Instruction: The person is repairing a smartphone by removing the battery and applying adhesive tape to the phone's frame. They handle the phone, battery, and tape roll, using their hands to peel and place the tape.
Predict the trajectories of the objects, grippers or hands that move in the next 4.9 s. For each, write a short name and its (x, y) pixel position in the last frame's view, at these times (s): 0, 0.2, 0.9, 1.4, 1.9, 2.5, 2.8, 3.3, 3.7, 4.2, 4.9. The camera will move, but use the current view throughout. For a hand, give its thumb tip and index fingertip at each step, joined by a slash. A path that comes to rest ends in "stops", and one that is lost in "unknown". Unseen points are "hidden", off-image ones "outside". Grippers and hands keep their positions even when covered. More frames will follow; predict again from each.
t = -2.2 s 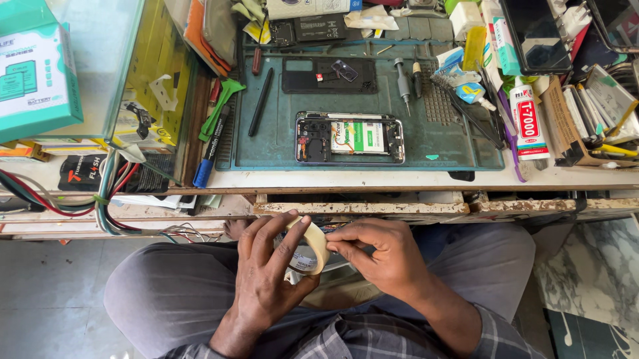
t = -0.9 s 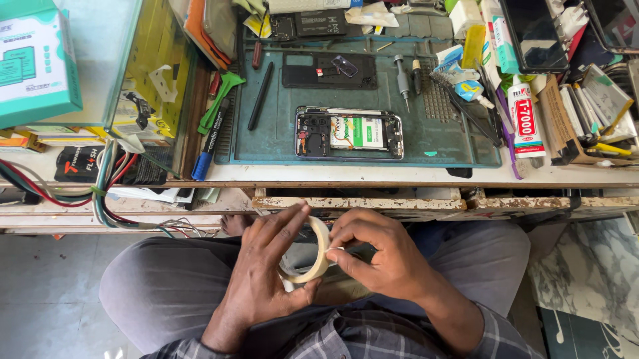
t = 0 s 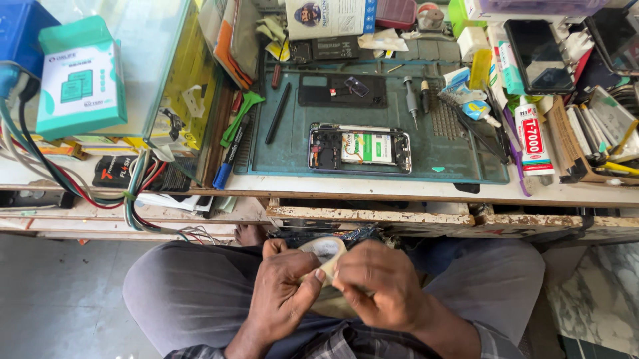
roll of masking tape: (321, 256) (332, 263) (350, 66) outside outside stops
small piece of masking tape: hidden (340, 278) (450, 229) (462, 243) (454, 205) (406, 218) (405, 225) (405, 212) (418, 114) (420, 111) (425, 243)
phone mid-frame: (359, 149) (359, 149) (359, 149) (359, 149) (359, 149) (359, 149) (359, 149) (359, 149) (359, 149) (358, 145) (353, 258)
left hand: (321, 273)/(307, 282) (326, 274)/(308, 288) (356, 107)/(350, 72) (398, 9)/outside (412, 64)/(397, 59) (398, 222)/(389, 224) (394, 235)/(385, 229) (377, 222)/(375, 203) (329, 178)/(296, 131) (326, 169)/(298, 142) (311, 242)/(294, 226)
right hand: (334, 284)/(341, 275) (340, 291)/(345, 281) (455, 235)/(464, 226) (467, 244)/(476, 243) (469, 216)/(466, 205) (418, 229)/(415, 218) (404, 234)/(407, 216) (412, 217)/(413, 210) (397, 179)/(430, 114) (397, 178)/(433, 112) (395, 306)/(437, 241)

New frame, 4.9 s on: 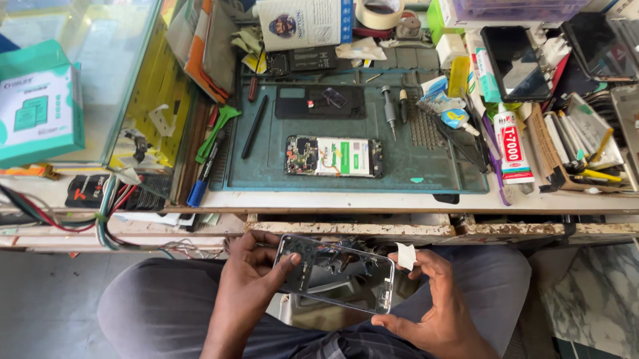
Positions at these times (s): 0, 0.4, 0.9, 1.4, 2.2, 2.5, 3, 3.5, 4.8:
small piece of masking tape: (405, 256) (396, 271) (379, 278) (376, 279) (376, 282) (375, 282) (361, 294) (321, 293) (312, 291)
phone mid-frame: (334, 274) (329, 286) (321, 302) (320, 303) (324, 305) (324, 306) (307, 315) (307, 321) (309, 323)
left hand: (293, 259)/(276, 243) (288, 251)/(277, 240) (291, 259)/(296, 240) (303, 264)/(299, 246) (324, 283)/(285, 246) (324, 284)/(285, 245) (312, 297)/(279, 265) (306, 308)/(286, 267) (315, 311)/(291, 270)
right hand: (378, 322)/(416, 255) (374, 346)/(404, 268) (376, 326)/(381, 275) (375, 329)/(379, 277) (376, 328)/(378, 278) (376, 328)/(377, 278) (374, 283)/(366, 282) (331, 290)/(328, 294) (320, 293)/(319, 301)

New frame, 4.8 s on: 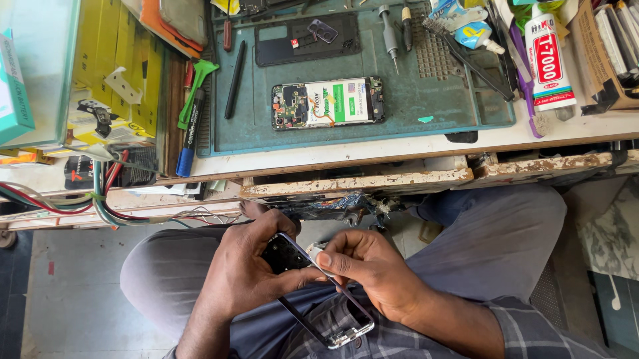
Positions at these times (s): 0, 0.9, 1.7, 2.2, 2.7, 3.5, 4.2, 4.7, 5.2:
phone mid-frame: (316, 289) (319, 285) (317, 284) (318, 284) (325, 295) (327, 299) stops
left hand: (320, 278)/(292, 237) (321, 270)/(293, 230) (318, 265)/(290, 226) (318, 259)/(285, 230) (309, 256)/(309, 242) (308, 257)/(306, 248) (306, 258)/(305, 248) (308, 258)/(305, 252) (309, 255)/(310, 244)
right hand: (326, 258)/(328, 265) (330, 256)/(325, 251) (333, 264)/(318, 252) (334, 276)/(317, 243) (342, 272)/(324, 248) (342, 277)/(329, 259) (341, 277)/(328, 260) (338, 281)/(318, 252) (345, 276)/(330, 255)

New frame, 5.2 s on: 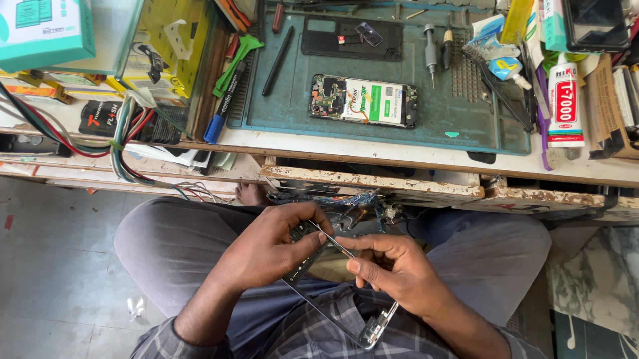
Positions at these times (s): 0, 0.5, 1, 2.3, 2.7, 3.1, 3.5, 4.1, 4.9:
small piece of masking tape: hidden hidden (343, 243) (337, 250) (331, 229) (338, 236) (331, 243) (321, 223) (355, 31)
phone mid-frame: (336, 284) (337, 289) (338, 290) (342, 292) (345, 267) (349, 268) (341, 272) (334, 248) (366, 46)
left hand: (329, 237)/(328, 228) (326, 250)/(308, 231) (326, 250)/(306, 239) (326, 256)/(311, 247) (322, 237)/(300, 231) (324, 237)/(326, 224) (317, 225)/(308, 237) (302, 203)/(291, 221) (235, 164)/(270, 166)
right hand: (352, 267)/(338, 245) (349, 269)/(335, 244) (350, 272)/(335, 247) (349, 275)/(342, 254) (368, 259)/(359, 234) (373, 250)/(364, 237) (367, 251)/(357, 241) (365, 277)/(370, 209) (393, 96)/outside

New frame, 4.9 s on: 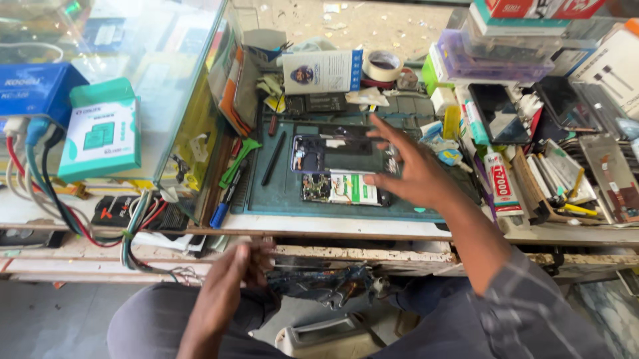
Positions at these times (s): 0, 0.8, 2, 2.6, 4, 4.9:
phone mid-frame: (344, 153) (338, 140) stops
left hand: (243, 246)/(270, 246) (267, 267)/(276, 271) (304, 297)/(299, 282) (301, 303)/(296, 288) stops
right hand: (367, 185)/(376, 115) (358, 164)/(357, 114) (359, 211)/(355, 188) (351, 202)/(356, 195) (365, 210)/(357, 178) (330, 176)/(334, 171)

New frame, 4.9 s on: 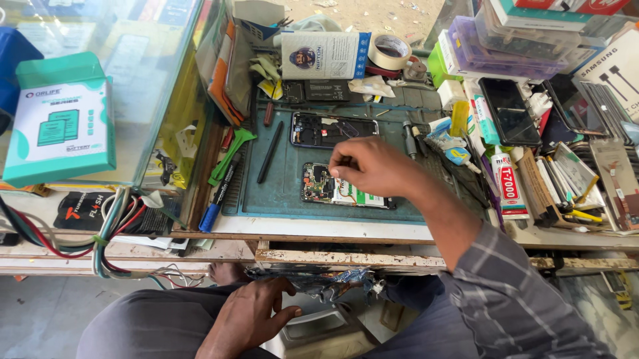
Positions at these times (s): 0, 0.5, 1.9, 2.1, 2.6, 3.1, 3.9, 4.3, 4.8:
right hand: (331, 173)/(335, 167) (330, 181)/(336, 175) (336, 175)/(336, 173) (337, 177)/(338, 169) (375, 214)/(361, 172) (374, 215)/(368, 172) (384, 215)/(378, 175) (345, 177)/(346, 170) (351, 195)/(345, 180)

